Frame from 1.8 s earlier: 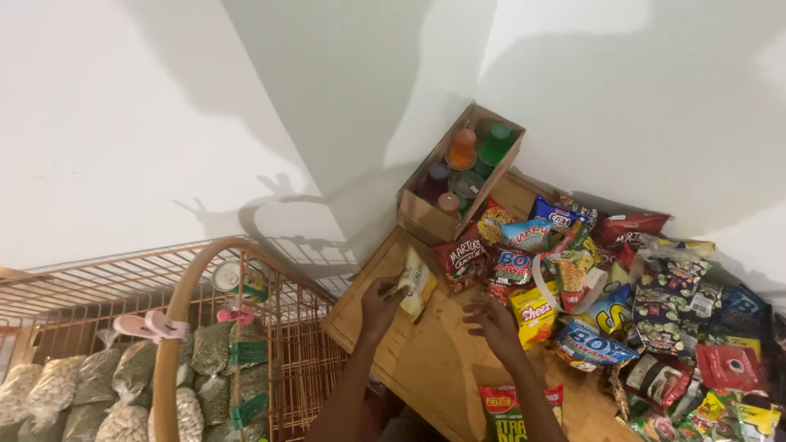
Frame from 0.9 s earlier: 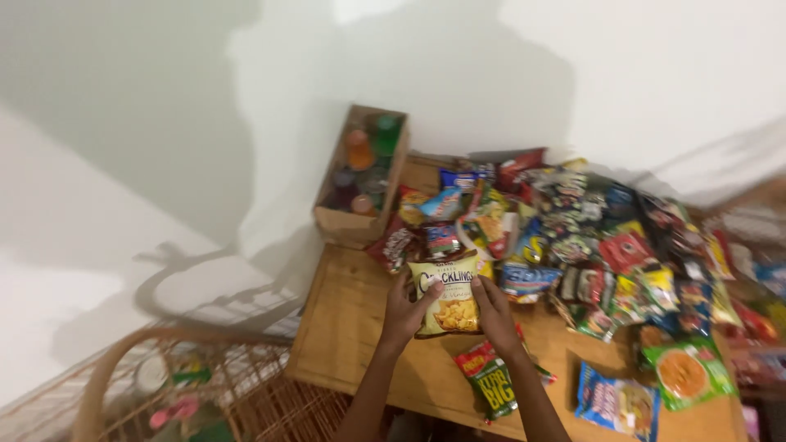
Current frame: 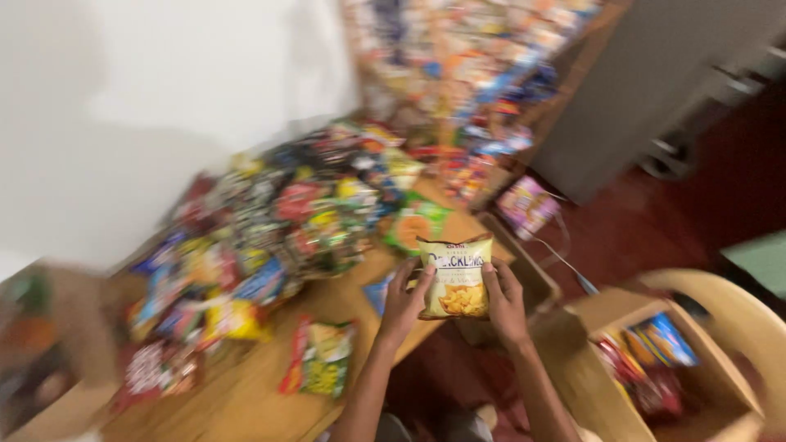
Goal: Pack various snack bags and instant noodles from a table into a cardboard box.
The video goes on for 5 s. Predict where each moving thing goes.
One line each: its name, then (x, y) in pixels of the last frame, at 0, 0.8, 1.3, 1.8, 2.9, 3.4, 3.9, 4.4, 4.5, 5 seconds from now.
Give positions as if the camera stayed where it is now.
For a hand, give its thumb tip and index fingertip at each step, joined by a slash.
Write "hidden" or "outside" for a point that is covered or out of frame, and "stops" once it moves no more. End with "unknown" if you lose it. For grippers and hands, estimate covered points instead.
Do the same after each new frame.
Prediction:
cream Oishi Cracklings bag: (456, 277) (718, 335) (680, 329) (671, 326) hidden hidden hidden hidden hidden hidden
yellow Cheez-It bag: (237, 319) (237, 319) (237, 319) (237, 319) (237, 319) (237, 319) (233, 333) (241, 347) (239, 346) (230, 353)
left hand: (430, 269)/(428, 259) (696, 316)/(690, 302) (666, 320)/(658, 299) (651, 316)/(640, 303) (455, 283)/(451, 267) (216, 357)/(215, 343) (199, 391)/(191, 385) (234, 354)/(223, 359) (236, 357)/(228, 357) (200, 368)/(201, 361)
right hand: (488, 266)/(477, 259) (726, 360)/(730, 354) (681, 344)/(678, 341) (677, 339)/(680, 339) (523, 272)/(528, 262) (284, 306)/(286, 292) (243, 333)/(231, 324) (251, 344)/(228, 336) (249, 342)/(233, 335) (231, 327)/(235, 334)

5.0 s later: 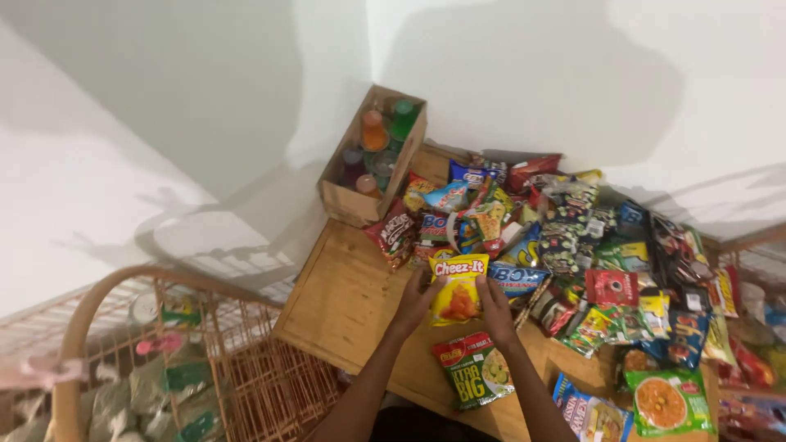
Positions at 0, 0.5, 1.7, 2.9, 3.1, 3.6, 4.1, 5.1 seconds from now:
yellow Cheez-It bag: (457, 289) (534, 332) outside outside outside outside stops
blue Boy Bawang bag: (517, 281) (517, 281) (517, 281) (517, 281) (517, 281) (517, 281) (517, 281) (468, 280)
left hand: (442, 278)/(441, 270) (540, 316)/(536, 305) outside outside outside outside (525, 293)/(529, 288) (443, 299)/(441, 292)
right hand: (483, 279)/(470, 280) (582, 343)/(567, 338) outside outside outside outside (592, 329)/(599, 323) (471, 304)/(493, 277)

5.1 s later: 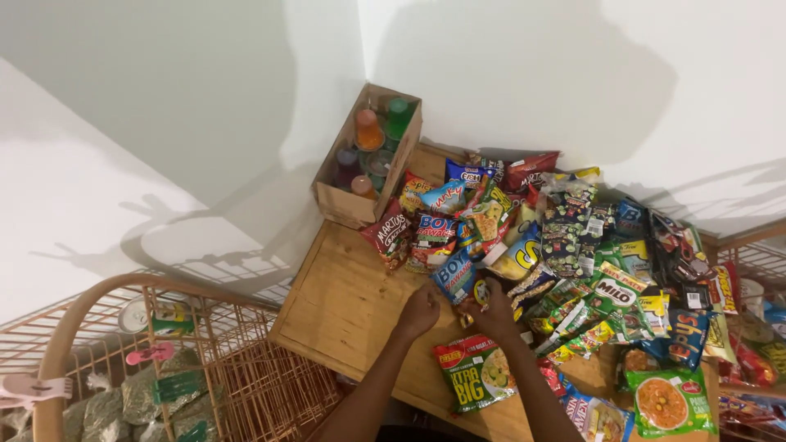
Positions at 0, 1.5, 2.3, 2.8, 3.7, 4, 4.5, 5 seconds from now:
blue Boy Bawang bag: (461, 282) outside outside outside outside stops
left hand: (436, 300)/(434, 294) (676, 433)/(664, 422) outside outside outside outside (612, 395)/(609, 375) (425, 280)/(423, 271)
right hand: (463, 306)/(485, 279) outside outside outside outside outside (637, 418)/(658, 410) (479, 284)/(486, 266)

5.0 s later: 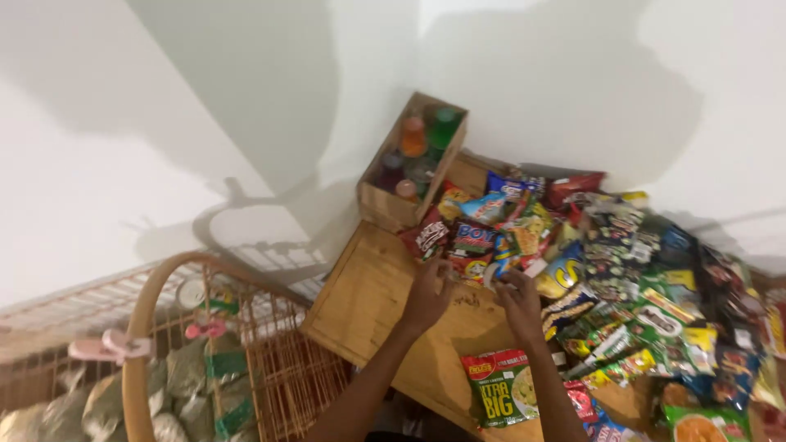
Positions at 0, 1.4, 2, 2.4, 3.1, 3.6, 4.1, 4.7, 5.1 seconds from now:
black and red Boy Bawang bag: (470, 249) (506, 297) outside outside outside outside outside outside outside
left hand: (450, 276)/(448, 267) (492, 284)/(493, 282) outside outside outside outside outside outside outside
right hand: (501, 287)/(509, 271) (532, 290)/(524, 284) outside outside outside outside outside outside outside

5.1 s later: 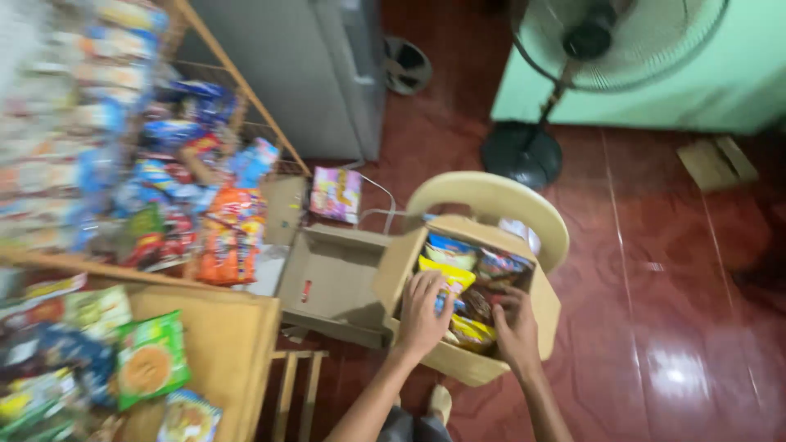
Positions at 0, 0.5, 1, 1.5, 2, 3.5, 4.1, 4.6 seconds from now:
dark red Marty's Cracklin' bag: outside outside outside outside outside outside (416, 312) (528, 294)
left hand: (451, 296)/(444, 277) (230, 395)/(219, 376) outside outside outside outside (383, 320)/(372, 296) (498, 287)/(480, 252)
right hand: (497, 305)/(505, 288) (332, 322)/(331, 306) outside outside outside outside (448, 291)/(444, 280) (547, 303)/(555, 292)

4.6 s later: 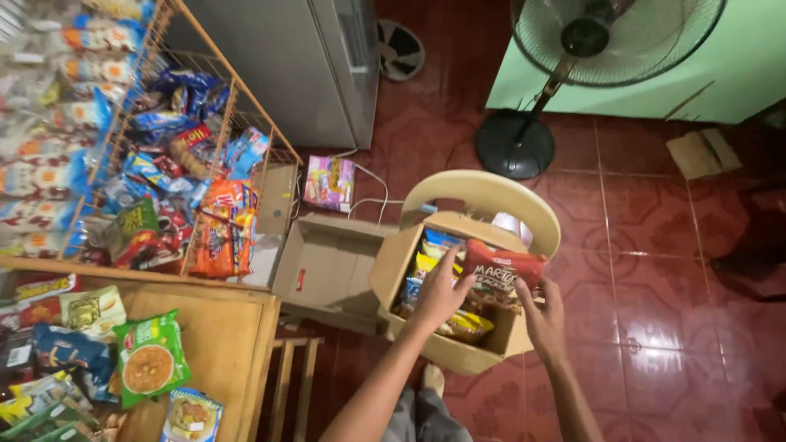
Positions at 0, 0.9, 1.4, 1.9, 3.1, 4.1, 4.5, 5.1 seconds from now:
dark red Marty's Cracklin' bag: (501, 277) (504, 266) (496, 265) (499, 267) (487, 359) hidden hidden hidden
left hand: (474, 270)/(457, 237) (480, 272)/(473, 241) (485, 274)/(464, 238) (481, 278)/(470, 244) (242, 348)/(201, 326) outside outside outside
right hand: (519, 285)/(527, 273) (514, 277)/(530, 269) (508, 275)/(521, 269) (488, 303)/(498, 270) (306, 306)/(284, 278) outside outside outside

